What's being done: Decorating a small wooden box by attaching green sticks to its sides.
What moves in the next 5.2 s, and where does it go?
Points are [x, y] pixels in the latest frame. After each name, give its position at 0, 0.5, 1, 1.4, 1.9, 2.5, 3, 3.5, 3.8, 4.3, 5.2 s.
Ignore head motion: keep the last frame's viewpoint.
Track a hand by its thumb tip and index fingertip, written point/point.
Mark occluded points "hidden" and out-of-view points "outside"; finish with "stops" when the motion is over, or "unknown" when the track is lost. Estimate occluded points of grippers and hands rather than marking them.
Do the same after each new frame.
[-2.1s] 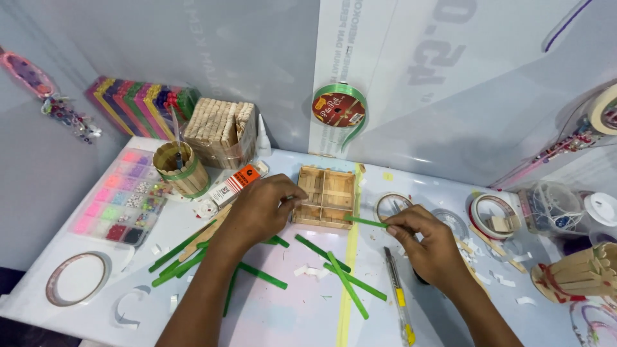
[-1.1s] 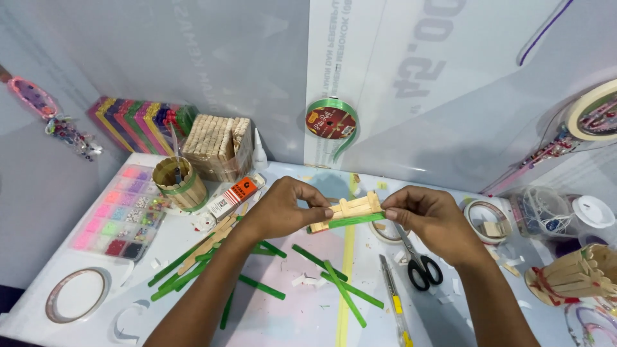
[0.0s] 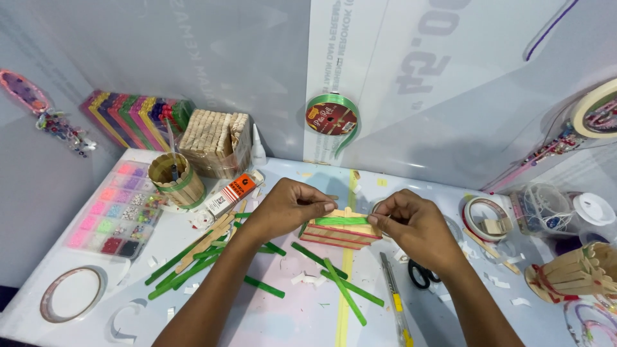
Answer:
left hand: [332, 207]/[337, 207] [334, 205]/[339, 204] [333, 202]/[338, 201] [315, 180]/[330, 171] [319, 216]/[318, 206] [319, 218]/[318, 208] [317, 217]/[317, 208] [315, 216]/[314, 209] [315, 217]/[314, 211] [316, 219]/[315, 212] [316, 220]/[315, 216]
right hand: [373, 222]/[374, 220] [374, 232]/[372, 222] [368, 233]/[367, 221] [375, 235]/[377, 223] [374, 238]/[376, 229] [372, 238]/[375, 231] [369, 236]/[371, 227] [378, 241]/[374, 225] [376, 241]/[374, 226] [371, 240]/[372, 227] [371, 243]/[372, 230]

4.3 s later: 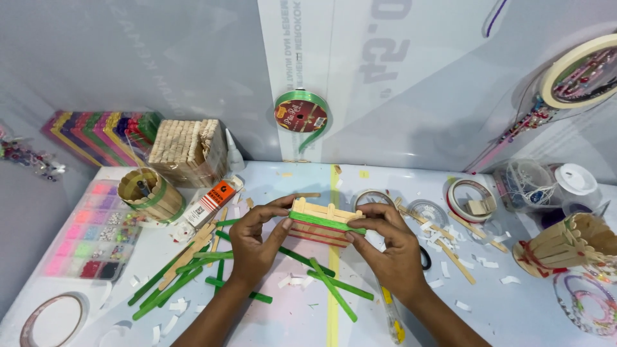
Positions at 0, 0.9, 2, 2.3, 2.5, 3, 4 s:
small wooden compartment box: [324, 223] [324, 222] [329, 220] [330, 212] stops
left hand: [290, 220]/[289, 214] [290, 221]/[288, 217] [298, 227]/[291, 218] stops
right hand: [350, 236]/[349, 222] [350, 238]/[350, 225] [354, 238]/[354, 224] [356, 237]/[356, 224] [357, 236]/[359, 224] stops

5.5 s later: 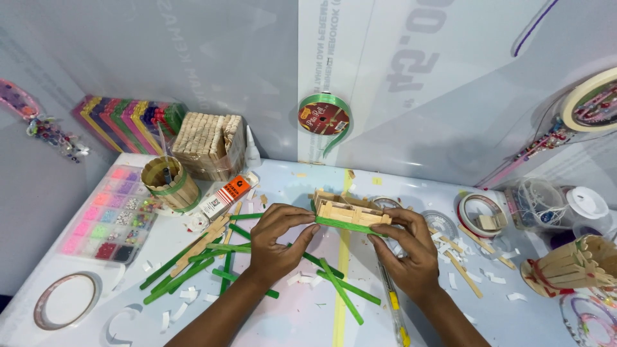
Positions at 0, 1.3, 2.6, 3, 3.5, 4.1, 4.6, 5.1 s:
small wooden compartment box: [350, 211] [357, 210] [352, 212] [351, 208] [353, 205] [352, 205] [352, 205] [341, 200]
green craft stick: [348, 227] [351, 226] [351, 226] [349, 227] [353, 225] [352, 228] [349, 233] [339, 237]
left hand: [319, 225]/[314, 217] [319, 226]/[314, 215] [319, 227]/[314, 216] [319, 228]/[316, 217] [321, 231]/[318, 220] [306, 224]/[314, 218] [302, 209]/[333, 206] [311, 221]/[328, 210]
right hand: [372, 238]/[376, 224] [373, 237]/[408, 208] [372, 236]/[387, 217] [372, 235]/[379, 224] [376, 236]/[383, 226] [375, 239]/[384, 233] [373, 245]/[382, 238] [365, 243]/[368, 236]

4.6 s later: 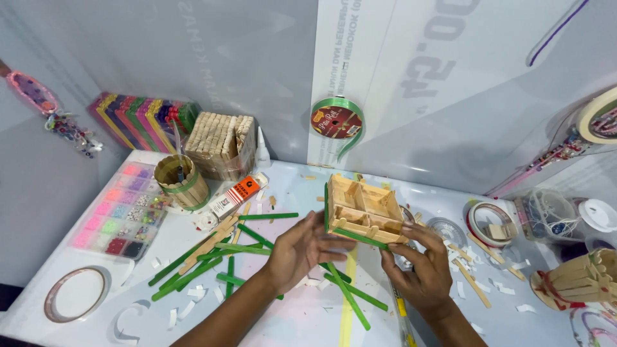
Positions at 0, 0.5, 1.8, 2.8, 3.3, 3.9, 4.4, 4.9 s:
small wooden compartment box: [363, 210] [352, 205] [346, 216] [348, 259] [406, 218] [404, 220] [390, 231] [366, 253]
green craft stick: [360, 238] [349, 242] [340, 261] [344, 268] [345, 272] [356, 277] [353, 282] [353, 282]
left hand: [314, 213]/[344, 211] [322, 225]/[339, 214] [325, 223]/[323, 206] [336, 231]/[322, 194] [330, 246]/[336, 229] [349, 286]/[356, 263] [336, 236]/[337, 225] [348, 279]/[342, 207]
right hand: [384, 251]/[394, 245] [375, 249]/[379, 242] [366, 260]/[369, 261] [381, 250]/[374, 221] [454, 212]/[454, 194] [449, 213]/[453, 193] [431, 226]/[434, 197] [402, 235]/[398, 209]

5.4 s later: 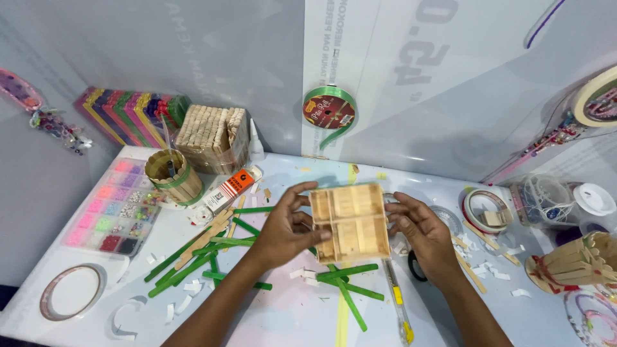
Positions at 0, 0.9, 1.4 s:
small wooden compartment box: [350, 224] [324, 199] [324, 198]
green craft stick: [347, 272] [342, 273] [351, 258]
left hand: [330, 233]/[316, 185] [316, 210]/[286, 179] [312, 204]/[284, 180]
right hand: [402, 220]/[395, 195] [364, 272]/[363, 272] [374, 255]/[371, 259]

